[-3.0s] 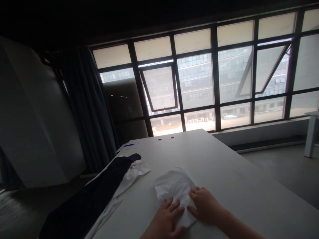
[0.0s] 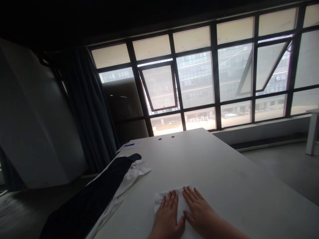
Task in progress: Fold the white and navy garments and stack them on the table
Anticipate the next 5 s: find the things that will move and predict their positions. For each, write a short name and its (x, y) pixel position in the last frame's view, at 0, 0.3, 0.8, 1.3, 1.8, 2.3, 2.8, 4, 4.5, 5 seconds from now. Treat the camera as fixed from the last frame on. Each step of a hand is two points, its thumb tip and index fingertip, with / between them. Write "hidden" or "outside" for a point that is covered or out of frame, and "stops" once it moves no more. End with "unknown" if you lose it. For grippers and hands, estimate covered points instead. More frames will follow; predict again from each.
folded white garment: (180, 212) (178, 215) (178, 216) (184, 215) (175, 208) (182, 203) (181, 198) (179, 207) (185, 208) (184, 211)
left hand: (184, 217)/(180, 194) (174, 212)/(162, 193) (175, 207)/(167, 188) (187, 222)/(178, 194) (174, 200)/(165, 188) (189, 238)/(181, 199) (190, 233)/(178, 195) (177, 216)/(175, 194) (167, 208)/(166, 200) (176, 213)/(170, 192)
right hand: (185, 214)/(182, 193) (185, 211)/(186, 191) (181, 212)/(179, 194) (185, 201)/(183, 187) (182, 212)/(178, 194) (188, 199)/(186, 187) (183, 213)/(180, 195) (186, 215)/(180, 195) (197, 190)/(197, 180) (188, 204)/(188, 185)

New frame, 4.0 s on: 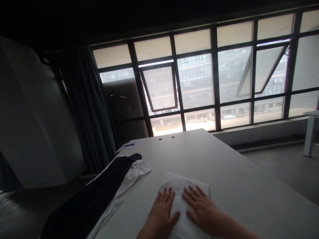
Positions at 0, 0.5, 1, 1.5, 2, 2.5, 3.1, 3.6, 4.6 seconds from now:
folded white garment: (181, 206) (187, 208) (187, 211) (188, 204) (179, 192) (169, 199) (193, 196) (194, 192) (212, 167)
left hand: (180, 215)/(177, 193) (169, 207)/(168, 200) (178, 212)/(172, 191) (193, 237)/(195, 217) (167, 204)/(173, 199) unknown
right hand: (188, 214)/(182, 194) (199, 189)/(198, 180) (190, 203)/(189, 185) (202, 182)/(201, 177) (206, 179)/(206, 185) (194, 198)/(192, 183) (205, 179)/(205, 172) (190, 218)/(183, 209) (202, 183)/(201, 173)

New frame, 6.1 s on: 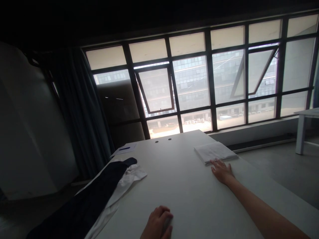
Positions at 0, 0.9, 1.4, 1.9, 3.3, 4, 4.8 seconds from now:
navy garment: (86, 202) (86, 202) (86, 202) (80, 206) (175, 195) (179, 202) (180, 199)
left hand: (170, 229)/(172, 218) (174, 228)/(175, 206) (144, 206)/(146, 200) (94, 212)/(94, 213) (143, 204)/(149, 195) (139, 199)/(143, 195) (151, 199)/(147, 204)
right hand: (213, 167)/(213, 160) (205, 187)/(205, 177) (193, 207)/(190, 193) (193, 208)/(190, 194) (215, 179)/(216, 179) (202, 195)/(204, 194) (196, 216)/(199, 207)

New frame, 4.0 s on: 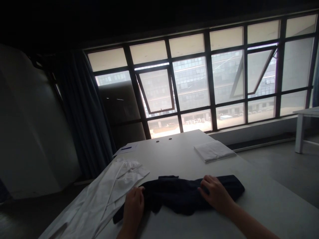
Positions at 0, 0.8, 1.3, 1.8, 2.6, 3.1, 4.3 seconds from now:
navy garment: (178, 195) (179, 192) (179, 189) (178, 194) (179, 192) (178, 195) (181, 201)
left hand: (142, 194)/(146, 190) (153, 193)/(149, 199) (139, 191)/(137, 196) (150, 197)/(153, 187) (138, 194)/(140, 196) (140, 198)/(138, 211) (150, 204)/(152, 196)
right hand: (200, 189)/(202, 189) (195, 208)/(198, 201) (209, 176)/(209, 179) (204, 183)/(204, 182) (231, 177)/(227, 170) (235, 175)/(233, 166) (210, 184)/(207, 175)

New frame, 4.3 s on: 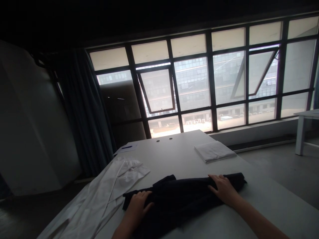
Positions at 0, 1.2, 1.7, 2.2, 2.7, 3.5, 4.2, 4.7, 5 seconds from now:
navy garment: (182, 199) (187, 206) (195, 203) (195, 203) (188, 204) (188, 204) (185, 200) (184, 196) (189, 189)
left hand: (151, 202)/(153, 195) (152, 204)/(155, 204) (157, 215)/(158, 209) (156, 220)/(159, 218) (149, 208)/(152, 206) (145, 200)/(143, 209) (144, 189)/(144, 187) (160, 206)/(155, 189) (173, 224)/(169, 213)
right hand: (210, 183)/(207, 175) (219, 192)/(217, 194) (222, 179)/(223, 178) (221, 172)/(221, 172) (225, 180)/(226, 182) (228, 169)/(230, 169) (224, 170)/(223, 168) (197, 211)/(197, 195) (204, 188)/(203, 181)

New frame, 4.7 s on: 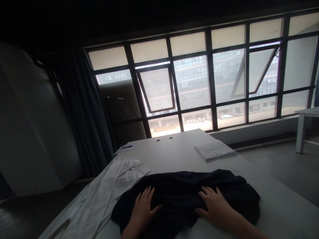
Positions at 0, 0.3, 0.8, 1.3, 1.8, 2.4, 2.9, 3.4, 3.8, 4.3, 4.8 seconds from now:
navy garment: (184, 195) (189, 188) (190, 184) (191, 185) stops
left hand: (160, 205)/(155, 188) (174, 223)/(170, 212) (168, 205)/(171, 205) (159, 196)/(161, 195) (171, 216)/(175, 207) (166, 208)/(174, 203) (174, 219)/(177, 213) (171, 227)/(181, 211) (164, 214)/(173, 204) (169, 230)/(171, 228) unknown
right hand: (198, 210)/(198, 194) (205, 187)/(203, 180) (195, 206)/(188, 194) (204, 195)/(195, 190) (205, 200)/(192, 192) (199, 198)/(193, 196) (199, 237)/(186, 226) (197, 200)/(191, 198) (200, 223)/(188, 215) (199, 228)/(187, 223) unknown

